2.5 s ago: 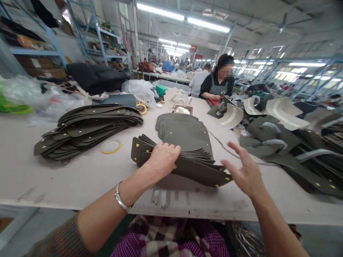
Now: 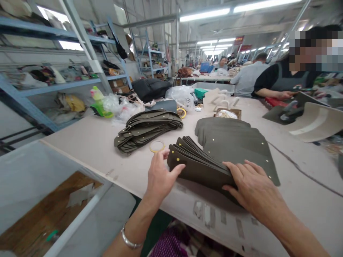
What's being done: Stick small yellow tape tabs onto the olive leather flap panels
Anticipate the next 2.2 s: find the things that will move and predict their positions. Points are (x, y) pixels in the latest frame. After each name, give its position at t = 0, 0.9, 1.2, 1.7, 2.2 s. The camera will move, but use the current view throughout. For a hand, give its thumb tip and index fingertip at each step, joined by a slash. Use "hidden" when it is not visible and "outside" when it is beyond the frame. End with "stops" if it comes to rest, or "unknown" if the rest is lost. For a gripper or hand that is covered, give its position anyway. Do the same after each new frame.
left hand: (183, 165)/(173, 153) (182, 174)/(172, 146) (186, 181)/(183, 146) (183, 175)/(181, 161) (188, 171)/(190, 152)

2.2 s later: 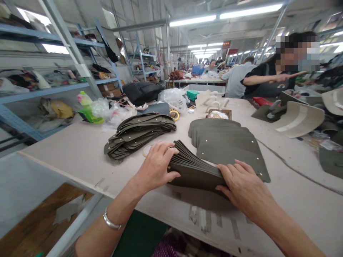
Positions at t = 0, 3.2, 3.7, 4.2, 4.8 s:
stack of olive leather panels with yellow tabs: (197, 173) hidden hidden outside outside
olive bag panel with wrapped handle: (333, 163) outside (314, 103) stops
right hand: (221, 182)/(219, 172) outside outside unknown

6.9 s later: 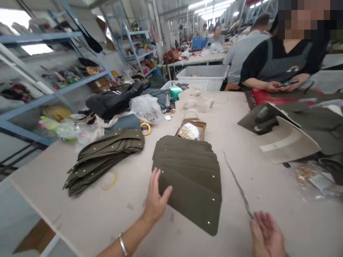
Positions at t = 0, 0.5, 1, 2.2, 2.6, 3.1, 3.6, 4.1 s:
fanned batch of studded olive leather panels: (188, 178) (179, 179) (180, 178) (175, 187) (172, 188) (178, 189) (174, 203) (174, 203)
left hand: (167, 188)/(160, 172) (154, 161)/(152, 152) (157, 145)/(157, 140) (156, 153)/(159, 147) (154, 159)/(157, 152) (153, 169)/(154, 159) (117, 192)/(117, 182) (116, 189)/(115, 180)
right hand: (243, 212)/(258, 205) (200, 181)/(215, 177) (211, 156)/(215, 151) (183, 148)/(189, 141) (183, 151)/(189, 147) (184, 154)/(189, 148) (180, 157)/(186, 150) (183, 156)/(189, 150)

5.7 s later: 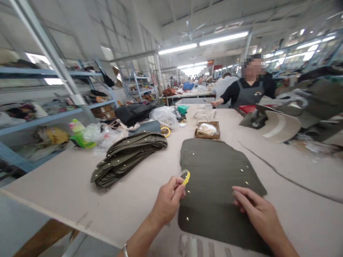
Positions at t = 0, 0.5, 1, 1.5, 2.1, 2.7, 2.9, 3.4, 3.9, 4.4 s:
thin yellow tape roll: (184, 178) (236, 213) (234, 224) (227, 229) (258, 223) (226, 204) (226, 204) (225, 203) (226, 201) (238, 220)
left hand: (182, 186)/(183, 188) (237, 225)/(237, 228) (244, 243)/(246, 254) (239, 245)/(245, 252) (274, 243)/(274, 253) (241, 226)/(240, 228) (242, 226)/(241, 228) (240, 224)/(240, 227) (239, 219)/(244, 220) (252, 237)/(253, 215)
right hand: (236, 195)/(232, 193) (253, 229)/(242, 219) (256, 248)/(248, 246) (259, 256)/(253, 256) (281, 232)/(281, 238) (282, 239)/(286, 250) (281, 240)/(282, 249) (300, 254)/(286, 248) (281, 240)/(279, 244) (271, 243)/(257, 230)

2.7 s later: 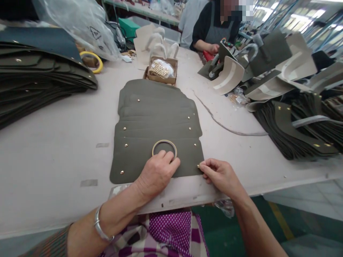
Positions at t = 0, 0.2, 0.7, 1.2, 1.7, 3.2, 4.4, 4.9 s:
thin yellow tape roll: (165, 151) (165, 151) (165, 150) (164, 149) (168, 166) (171, 155) (173, 165) (176, 162)
left hand: (175, 165)/(174, 166) (175, 165)/(174, 166) (174, 164)/(174, 166) (174, 162)/(177, 161) (180, 177)/(185, 159) (182, 170)/(181, 172) (184, 175)/(190, 158) (188, 171)/(188, 173)
right hand: (201, 166)/(200, 171) (200, 166)/(198, 171) (208, 172)/(201, 170) (200, 166)/(198, 168) (193, 176)/(185, 169) (196, 157)/(195, 160) (196, 173)/(189, 168) (199, 172)/(194, 174)

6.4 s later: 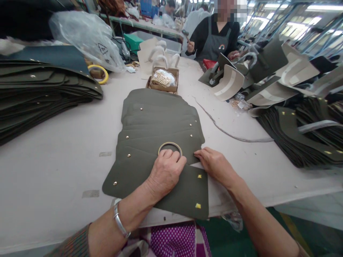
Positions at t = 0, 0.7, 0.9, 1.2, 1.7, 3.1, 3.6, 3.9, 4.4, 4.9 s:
thin yellow tape roll: (170, 153) (174, 161) (175, 162) (173, 161) (172, 152) (171, 151) (176, 156) (173, 153) (170, 150) (170, 150)
left hand: (182, 163)/(181, 165) (185, 170)/(192, 154) (186, 173)/(191, 159) (186, 170)/(185, 172) (184, 165)/(183, 167) (181, 160)/(187, 156) (187, 165)/(190, 155) (185, 160)/(184, 164) (181, 162)/(180, 165) (180, 162)/(180, 164)
right hand: (198, 156)/(194, 157) (196, 171)/(189, 167) (194, 172)/(187, 173) (196, 171)/(191, 172) (199, 150)/(198, 153) (197, 162)/(196, 165) (195, 164)/(189, 166) (193, 159)/(190, 162) (196, 151)/(196, 154) (199, 151)/(198, 149)

